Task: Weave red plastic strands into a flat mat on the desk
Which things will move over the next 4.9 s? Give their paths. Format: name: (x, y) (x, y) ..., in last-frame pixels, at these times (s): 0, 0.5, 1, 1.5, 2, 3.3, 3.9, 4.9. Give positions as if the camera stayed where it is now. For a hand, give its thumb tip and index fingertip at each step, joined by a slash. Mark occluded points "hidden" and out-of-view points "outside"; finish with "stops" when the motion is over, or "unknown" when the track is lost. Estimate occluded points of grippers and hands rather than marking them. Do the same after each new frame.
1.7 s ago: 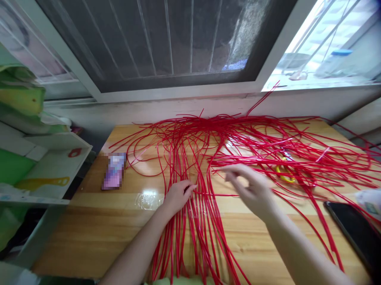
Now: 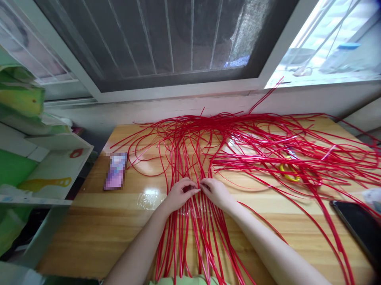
single red plastic weaving strand: (249, 207) (247, 204) (251, 204) (261, 205) (259, 208) (249, 215) (244, 210) (247, 202)
left hand: (199, 190)/(200, 189) (190, 183)/(186, 178) (182, 184)/(176, 178) (199, 220)/(202, 205) (194, 211)/(199, 202) (190, 179)/(187, 177) (189, 185)/(193, 176) (177, 163)/(180, 165)
right hand: (201, 186)/(200, 188) (202, 191)/(200, 191) (193, 193)/(190, 192) (194, 189)/(191, 189) (194, 186)/(193, 189) (196, 181)/(194, 185) (196, 188)/(194, 189) (191, 186)/(191, 190)

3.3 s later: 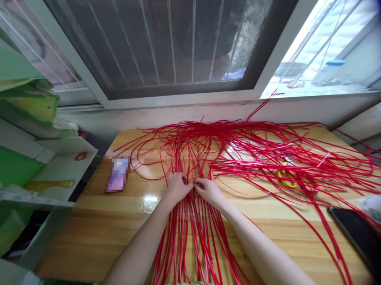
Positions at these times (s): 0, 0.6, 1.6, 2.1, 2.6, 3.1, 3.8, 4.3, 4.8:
single red plastic weaving strand: (247, 219) (242, 214) (245, 206) (249, 206) (249, 205) (246, 206) (245, 200) (240, 196) (239, 196)
left hand: (190, 183)/(187, 181) (189, 188)/(193, 180) (177, 166)/(181, 169) (188, 174)/(185, 175) (191, 188)/(189, 187) (175, 184)/(178, 180) (177, 186)/(181, 184) (185, 173)/(184, 166) (184, 176)/(188, 169)
right hand: (196, 185)/(194, 188) (196, 192)/(194, 192) (191, 190)/(191, 194) (192, 189)/(192, 193) (189, 189)/(188, 190) (194, 196)/(187, 185) (187, 189)/(187, 192) stops

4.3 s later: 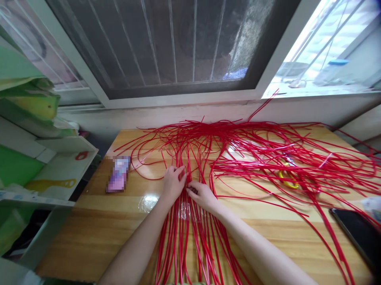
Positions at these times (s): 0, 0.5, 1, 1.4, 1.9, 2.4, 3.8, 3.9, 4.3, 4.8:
single red plastic weaving strand: (242, 197) (240, 197) (238, 197) (237, 197) (237, 196) (238, 197) (236, 196) (236, 196) (236, 197) (233, 197)
left hand: (186, 173)/(185, 167) (185, 177)/(189, 170) (179, 180)/(183, 171) (180, 178)/(180, 177) (185, 178)/(183, 181) (188, 180)/(189, 177) (179, 181)/(182, 178) (181, 179)/(183, 176) (185, 180)/(185, 178) (181, 184)/(181, 184)

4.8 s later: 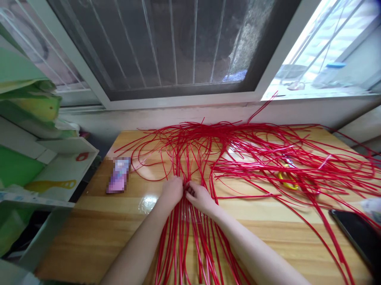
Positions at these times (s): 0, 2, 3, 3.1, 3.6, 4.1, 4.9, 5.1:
single red plastic weaving strand: (233, 198) (229, 199) (221, 196) stops
left hand: (182, 185)/(181, 185) (191, 194)/(193, 194) (172, 184)/(171, 179) (166, 181)/(162, 176) (178, 185)/(177, 186) (178, 188)/(177, 189) (179, 185)/(182, 180) (176, 183)/(177, 179)
right hand: (188, 193)/(186, 192) (184, 193)/(181, 194) (177, 196)/(176, 196) (180, 190)/(179, 192) (184, 184)/(183, 187) (181, 184)/(182, 188) (183, 194)/(180, 198) (181, 193)/(180, 198)

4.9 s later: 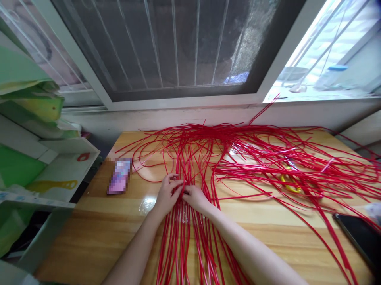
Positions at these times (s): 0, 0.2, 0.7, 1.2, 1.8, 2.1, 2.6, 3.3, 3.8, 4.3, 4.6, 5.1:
single red plastic weaving strand: (220, 199) (220, 199) (218, 199) (218, 199) (218, 200) (218, 199) (216, 198) (216, 198) (214, 199) (204, 197) stops
left hand: (180, 187)/(184, 182) (177, 185)/(179, 181) (167, 188)/(160, 186) (167, 189)/(167, 181) (174, 191)/(178, 191) (172, 187)/(172, 180) (166, 195)/(165, 184) (170, 187)/(165, 175) (157, 177)/(164, 186) (139, 184)/(141, 185) (159, 187)/(134, 177) (169, 193)/(172, 189)
right hand: (184, 196)/(181, 200) (182, 195)/(181, 200) (183, 197)/(179, 188) (179, 192)/(178, 197) (180, 190)/(179, 195) (178, 194)/(176, 194) (170, 197)/(169, 194) (173, 189)/(173, 192) (170, 197)/(171, 197) (222, 192)/(218, 189) (228, 198)/(219, 194) (224, 199)/(218, 198)

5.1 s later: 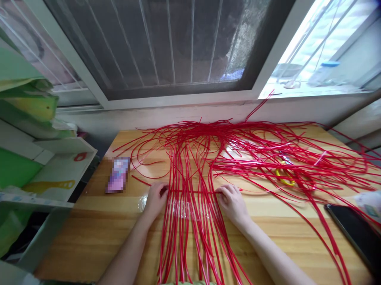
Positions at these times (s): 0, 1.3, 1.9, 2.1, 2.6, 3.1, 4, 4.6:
left hand: (167, 190)/(170, 186) (164, 193)/(166, 192) (160, 191)/(162, 186) (154, 188)/(156, 184) (161, 192)/(159, 193) (162, 191)/(160, 186) (159, 188)/(158, 187) (154, 188)/(147, 182)
right hand: (221, 194)/(216, 193) (240, 190)/(240, 188) (256, 183)/(259, 176) (217, 195)/(213, 190) (213, 197)/(211, 193) (224, 191)/(229, 197) (217, 196)/(212, 193) (216, 196)/(213, 196)

